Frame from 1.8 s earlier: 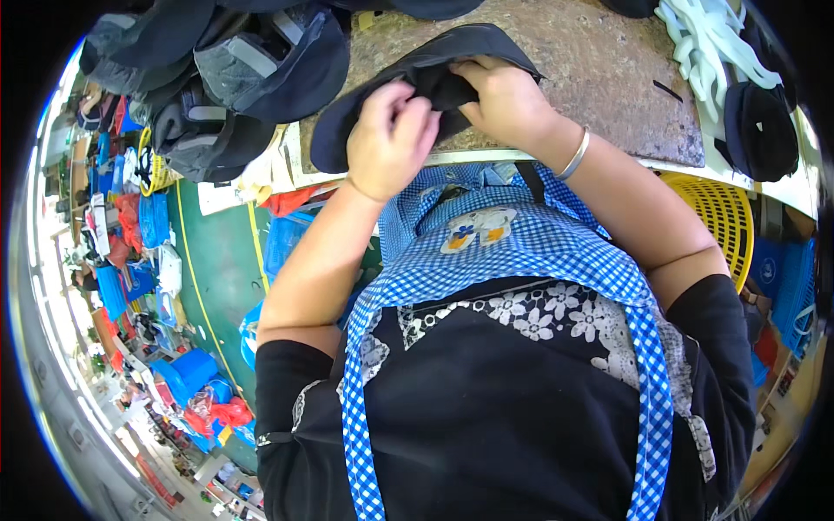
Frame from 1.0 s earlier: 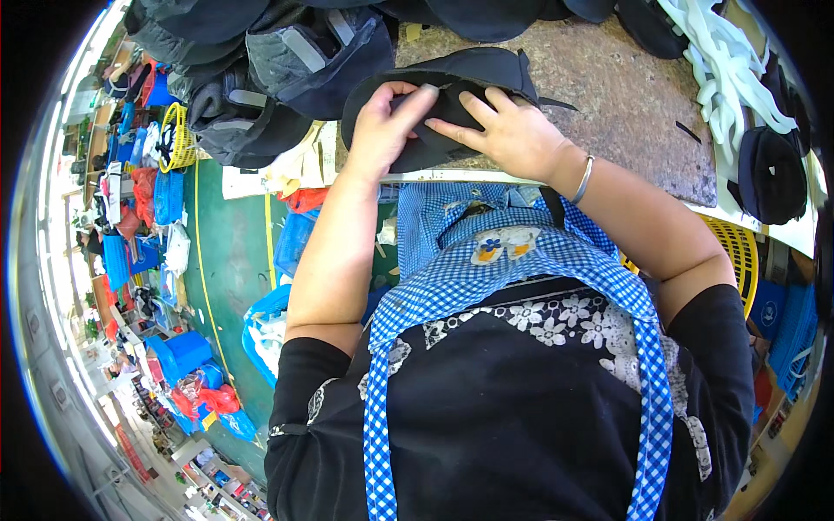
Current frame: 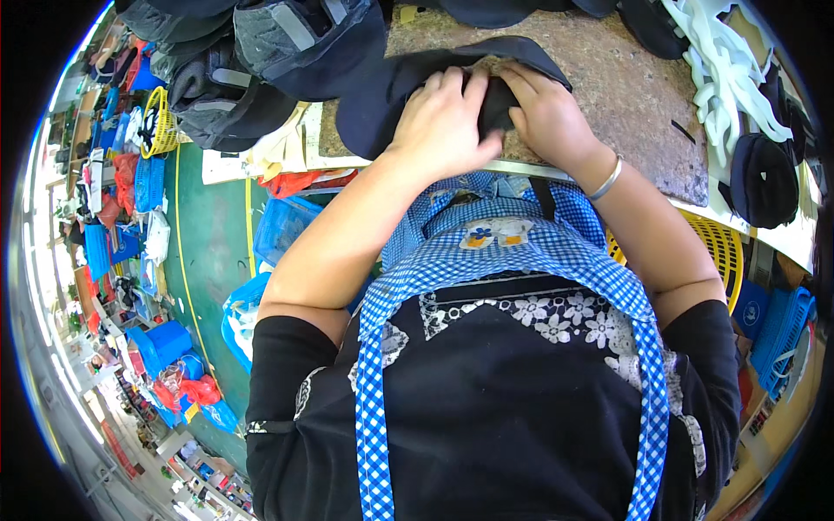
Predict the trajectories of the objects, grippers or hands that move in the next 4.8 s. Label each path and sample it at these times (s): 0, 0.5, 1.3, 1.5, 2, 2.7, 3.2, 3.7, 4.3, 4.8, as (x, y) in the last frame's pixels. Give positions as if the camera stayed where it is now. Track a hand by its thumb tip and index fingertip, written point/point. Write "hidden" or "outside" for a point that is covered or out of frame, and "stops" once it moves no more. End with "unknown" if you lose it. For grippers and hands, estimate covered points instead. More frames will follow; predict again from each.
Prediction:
black shoe upper: (450, 76) (449, 75) (477, 110) (479, 107) (439, 92) (434, 101) (433, 99) (424, 91) (436, 93) (495, 107)
left hand: (486, 130)/(481, 77) (476, 96)/(478, 86) (470, 139)/(487, 115) (467, 144)/(495, 112) (432, 144)/(449, 114) (413, 134)/(414, 90) (413, 137)/(433, 110) (466, 151)/(459, 106) (447, 169)/(462, 123) (467, 179)/(445, 149)
right hand: (514, 106)/(504, 69) (528, 110)/(503, 76) (557, 137)/(527, 115) (546, 157)/(524, 120) (465, 147)/(454, 99) (477, 131)/(449, 91) (488, 124)/(451, 89) (492, 124)/(461, 93) (494, 152)/(477, 103) (523, 124)/(495, 115)

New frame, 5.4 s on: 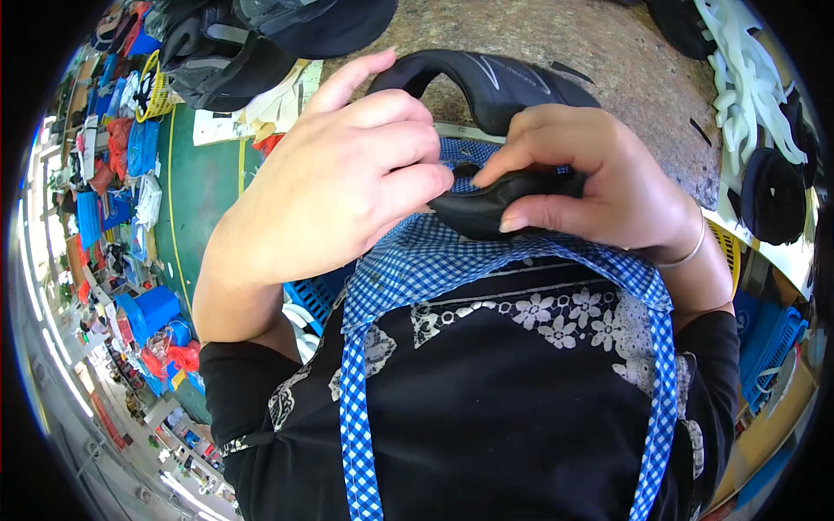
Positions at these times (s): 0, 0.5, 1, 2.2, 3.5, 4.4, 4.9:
black shoe upper: (495, 176) (503, 171) (512, 172) (484, 99) (482, 33) (501, 55) (513, 62)
left hand: (411, 211)/(434, 178) (429, 211)/(437, 162) (463, 198)/(462, 170) (430, 150)/(433, 76) (514, 82)/(517, 62) (493, 101)/(522, 56) (491, 107)/(520, 70)
right hand: (514, 215)/(496, 171) (529, 168)/(527, 146) (519, 183)/(515, 149) (562, 89)/(584, 52) (548, 75)/(548, 55) (562, 97)/(542, 60) (586, 110)/(568, 84)

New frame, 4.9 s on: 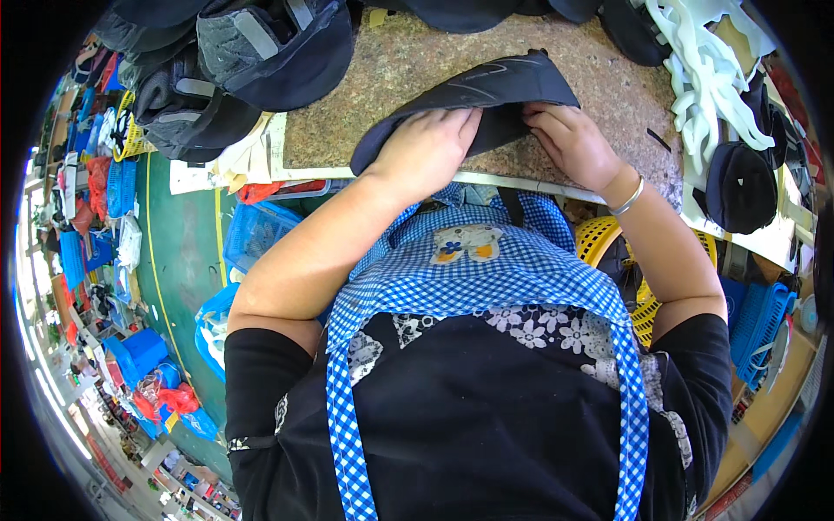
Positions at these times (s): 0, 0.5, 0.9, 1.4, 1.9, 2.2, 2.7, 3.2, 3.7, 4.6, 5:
black shoe upper: (469, 98) (463, 99) (460, 98) (456, 105) (431, 79) (476, 97) (463, 209) (448, 231) (477, 238) (437, 274) (421, 231)
left hand: (450, 144)/(477, 105) (444, 150)/(472, 115) (450, 153)/(465, 130) (425, 190)/(456, 154) (407, 169)/(438, 146) (434, 186)/(409, 142) (398, 272)/(397, 234) (381, 271)/(381, 204) (425, 287)/(426, 218) (406, 286)/(405, 222) (377, 255)/(410, 154)
right hand: (544, 136)/(524, 113) (508, 158)/(500, 127) (491, 164)/(488, 129) (507, 170)/(497, 151) (487, 150)/(476, 104) (511, 97)/(472, 70) (494, 207)/(477, 148) (528, 218)/(526, 188) (535, 266)/(512, 224) (525, 277)/(528, 245) (535, 246)/(514, 208)

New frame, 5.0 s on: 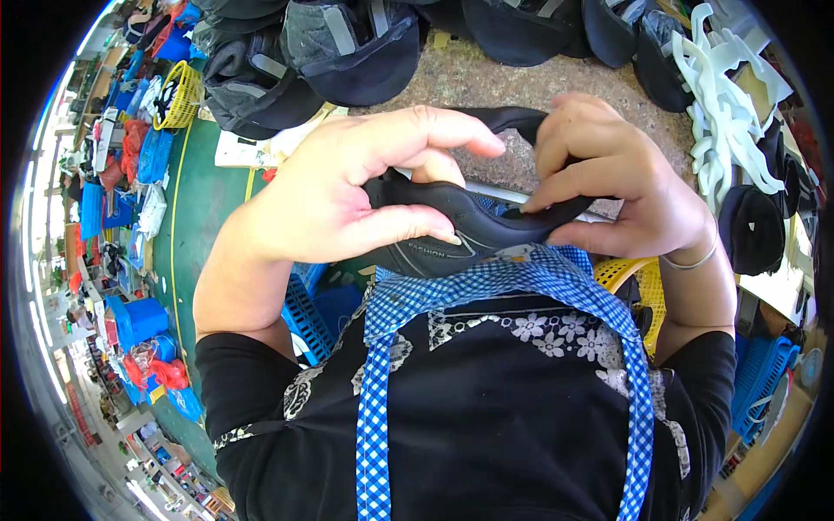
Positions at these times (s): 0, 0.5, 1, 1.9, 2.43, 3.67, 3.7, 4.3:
black shoe upper: (476, 215) (486, 181) (497, 193) (512, 211) (530, 145) (544, 155) (544, 154) (557, 132)
left hand: (432, 232)/(480, 146) (461, 213)/(497, 122) (495, 245)/(514, 152) (470, 235)/(487, 180) (456, 161)/(453, 142) (491, 155)/(508, 142) (494, 155)/(504, 145) (507, 148)/(511, 145)
right hand: (566, 244)/(554, 207) (552, 218)/(546, 169) (517, 212)/(510, 201) (525, 225)/(530, 201) (621, 148)/(640, 113) (521, 171)/(510, 136) (524, 171)/(514, 136) (537, 162)/(539, 138)

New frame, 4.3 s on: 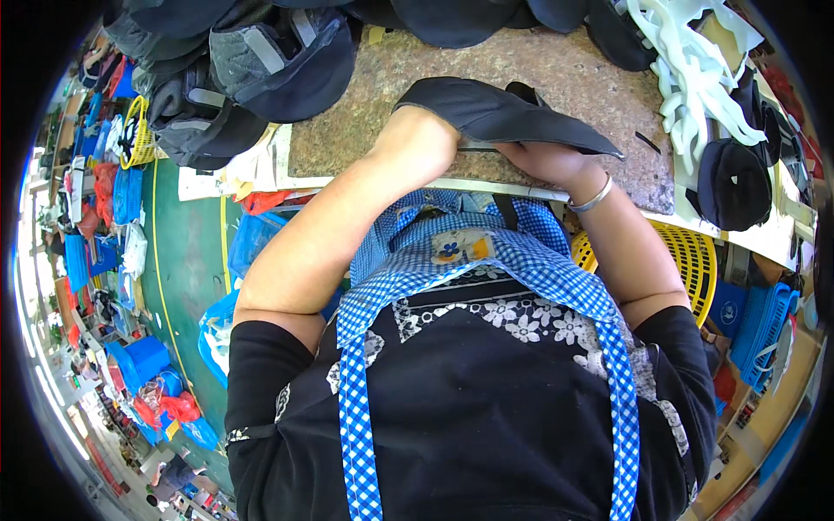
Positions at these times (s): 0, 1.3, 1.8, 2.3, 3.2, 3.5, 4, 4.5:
black shoe upper: (502, 115) (591, 117) (724, 185) (726, 198) (737, 191) stops
black shoe upper with gray lining: (558, 13) (558, 13) (558, 13) (558, 13) outside (493, 80) (503, 96) (513, 104)
left hand: (459, 136)/(463, 132) (446, 165)/(485, 153) (425, 146)/(450, 127) (469, 104)/(492, 82) (578, 52)/(581, 8) (481, 169)/(499, 129) (447, 164)/(463, 128) (493, 140)/(495, 122)
right hand: (494, 145)/(493, 119) (675, 146)/(679, 142) (712, 201)/(711, 223) (729, 218)/(724, 241) outside (518, 152)/(513, 107) (548, 161)/(547, 153) (536, 192)/(528, 170)

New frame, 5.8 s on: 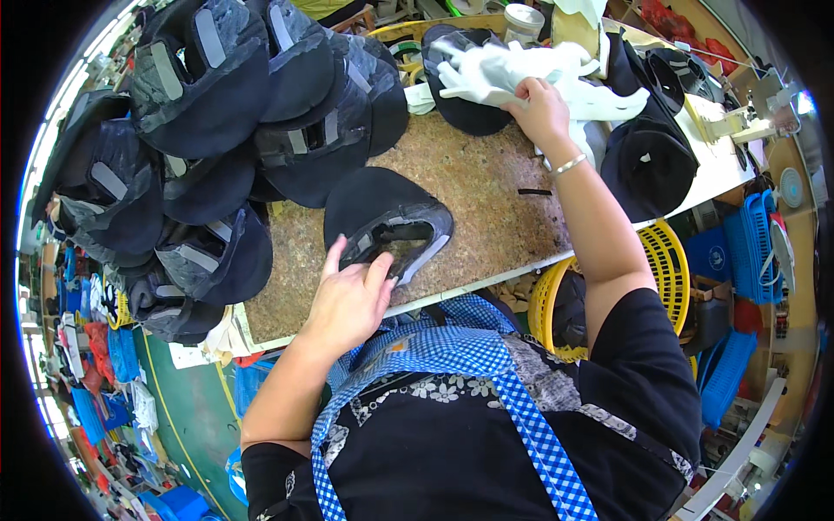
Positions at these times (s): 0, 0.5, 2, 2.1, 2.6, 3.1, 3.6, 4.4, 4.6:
black shoe upper with gray lining: (387, 228) (394, 226) (380, 238) (382, 238) (371, 229) (362, 232) (360, 275) (339, 268) (344, 267)
white foam strip: (511, 89) (510, 131) (405, 283) (396, 279) (381, 260) (369, 262) (365, 323) (369, 332) (390, 308)
left hand: (384, 289)/(388, 263) (414, 279)/(397, 237) (375, 311)/(363, 293) (361, 310)/(348, 290) (344, 287)/(327, 283) (342, 273)/(309, 256) (362, 328)/(348, 310) (368, 345)/(347, 345) (411, 322)/(380, 288)
right hand: (508, 106)/(521, 96) (508, 136)/(507, 131) (444, 283)/(450, 258) (441, 282)/(448, 254) (425, 250)/(436, 237) (405, 256)/(408, 212) (402, 298)/(398, 277) (386, 294)/(371, 280) (386, 251)/(374, 241)

